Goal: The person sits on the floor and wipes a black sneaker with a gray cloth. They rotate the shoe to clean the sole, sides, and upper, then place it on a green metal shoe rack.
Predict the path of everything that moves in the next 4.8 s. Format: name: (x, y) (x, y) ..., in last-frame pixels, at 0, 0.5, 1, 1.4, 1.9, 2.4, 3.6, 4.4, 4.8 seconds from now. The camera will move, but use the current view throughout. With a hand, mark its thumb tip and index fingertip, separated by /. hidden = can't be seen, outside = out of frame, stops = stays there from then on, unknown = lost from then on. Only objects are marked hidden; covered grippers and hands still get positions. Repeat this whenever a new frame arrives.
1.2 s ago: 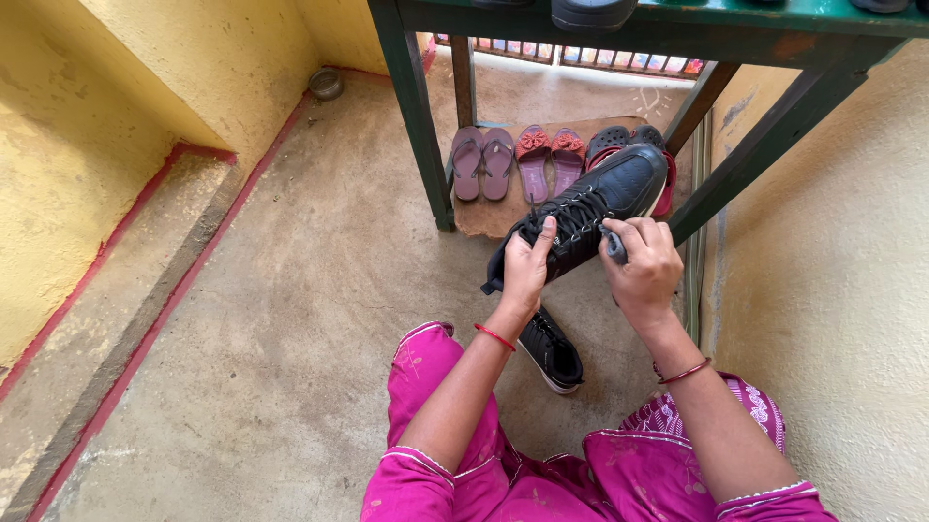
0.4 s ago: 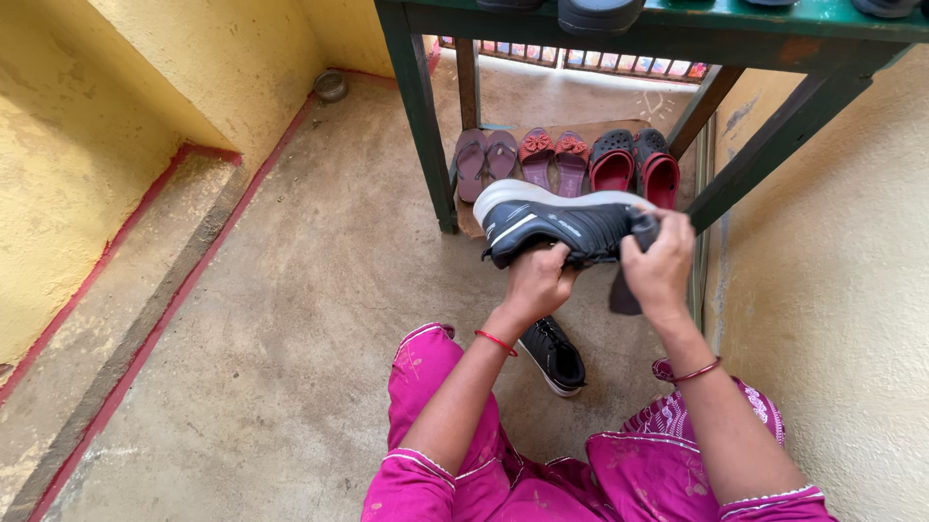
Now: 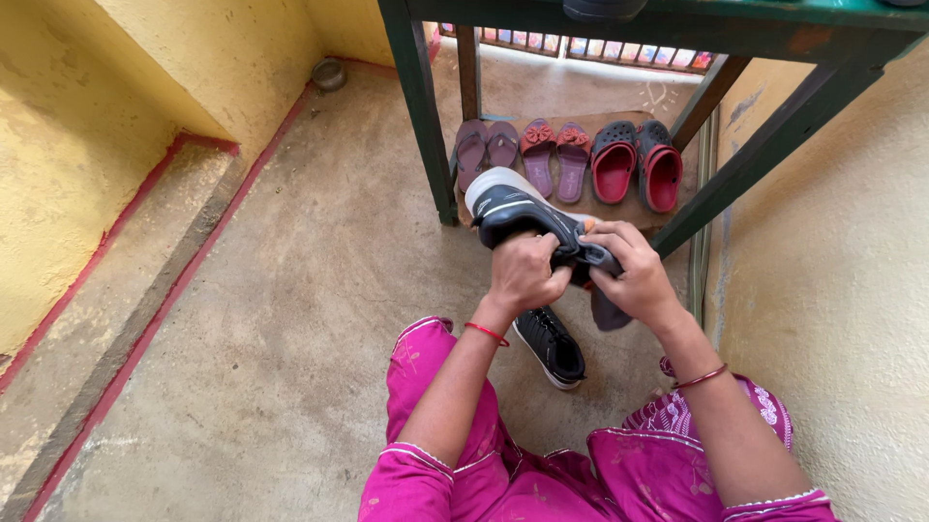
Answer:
black sneaker with white sole: (540, 226) (544, 215) (546, 206) (537, 203) (545, 211) (590, 251) (577, 234) (562, 228) (569, 229)
gray cloth with orange trim: (604, 283) (637, 279) (609, 299) (604, 297) (622, 293) (635, 262) (617, 251) (592, 247) (590, 238)
left hand: (565, 264)/(560, 251) (546, 246)/(547, 230) (519, 226)/(531, 201) (507, 208)/(509, 173) (542, 210)/(526, 187) (600, 259)/(576, 222) (577, 237)/(561, 213) (564, 237)/(545, 213) (578, 237)/(549, 209)
right hand: (594, 270)/(586, 240) (614, 234)/(616, 223) (575, 273)/(580, 266) (576, 265)/(578, 254) (594, 257)/(606, 237) (629, 210)/(659, 213) (624, 221)/(623, 217) (598, 258)/(600, 223) (587, 262)/(583, 216)

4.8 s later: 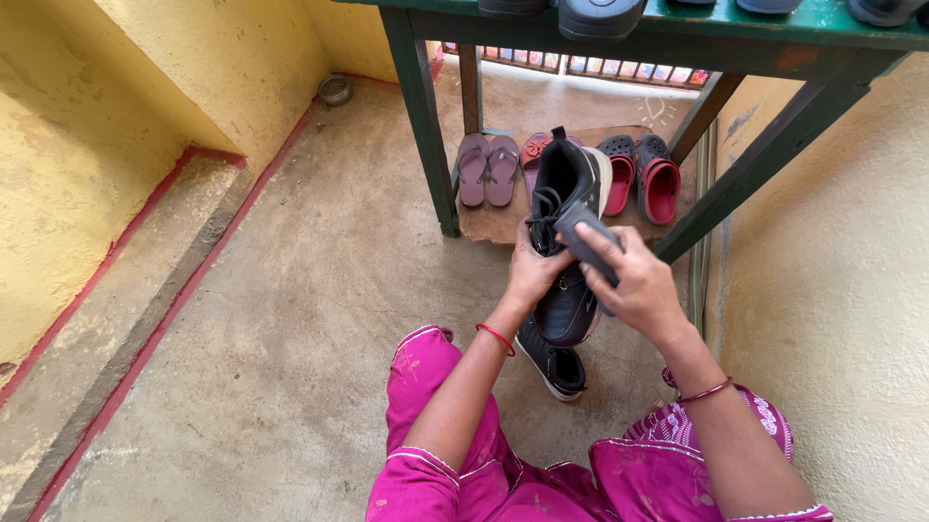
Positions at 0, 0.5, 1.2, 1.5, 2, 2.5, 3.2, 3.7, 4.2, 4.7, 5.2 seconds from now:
black sneaker with white sole: (569, 238) (557, 229) (570, 239) (581, 245) (592, 257) (530, 220) (527, 224) (591, 213) (602, 247) (498, 119) outside
gray cloth with orange trim: (589, 246) (586, 259) (606, 242) (628, 228) (665, 231) (596, 283) (601, 296) (680, 286) (706, 294) (647, 251) (618, 251)
left hand: (577, 246)/(549, 218) (553, 234)/(540, 210) (568, 243)/(552, 214) (584, 253)/(570, 224) (597, 277)/(575, 223) (537, 218)/(513, 202) (516, 219)/(516, 211) (529, 238)/(460, 171) (525, 277)/(514, 242) (430, 220)/(404, 202) (398, 24)/(354, 5)
right hand: (586, 270)/(582, 225) (591, 293)/(570, 248) (610, 270)/(596, 229) (627, 243)/(628, 192) (650, 213)/(669, 180) (570, 295)/(564, 253) (596, 253)/(602, 227) (701, 226)/(669, 217) (712, 227)/(683, 237) (674, 202)/(642, 216) (634, 206)/(617, 210)

